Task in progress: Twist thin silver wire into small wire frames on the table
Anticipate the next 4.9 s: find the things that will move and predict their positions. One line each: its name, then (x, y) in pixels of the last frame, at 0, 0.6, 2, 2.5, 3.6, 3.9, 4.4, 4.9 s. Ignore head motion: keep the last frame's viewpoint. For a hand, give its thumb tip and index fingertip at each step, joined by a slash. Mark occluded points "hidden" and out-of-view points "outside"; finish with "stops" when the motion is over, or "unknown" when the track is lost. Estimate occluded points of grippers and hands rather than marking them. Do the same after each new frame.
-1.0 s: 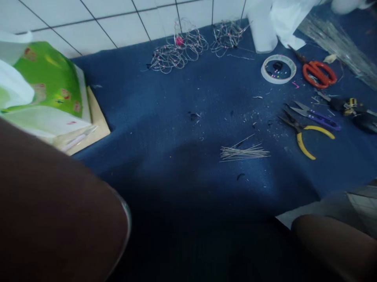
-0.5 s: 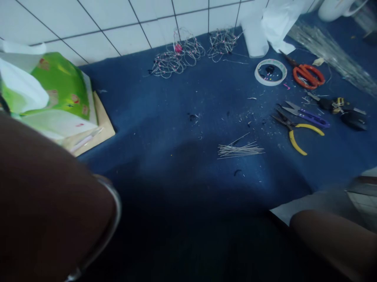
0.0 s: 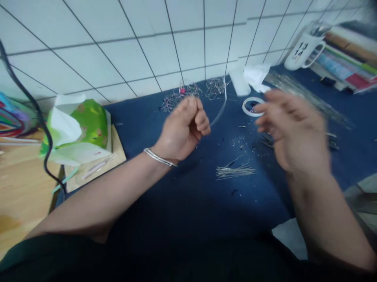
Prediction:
curved thin silver wire: (220, 113) (225, 137) (222, 140) (220, 141) (223, 148) (223, 150) (224, 156) (222, 157)
left hand: (189, 96)/(197, 108) (211, 120)/(211, 129) (208, 119)/(211, 125) (207, 118)/(211, 125) (216, 129)/(220, 130) (220, 133)/(221, 136) (224, 143)/(222, 148) (224, 143)/(223, 147)

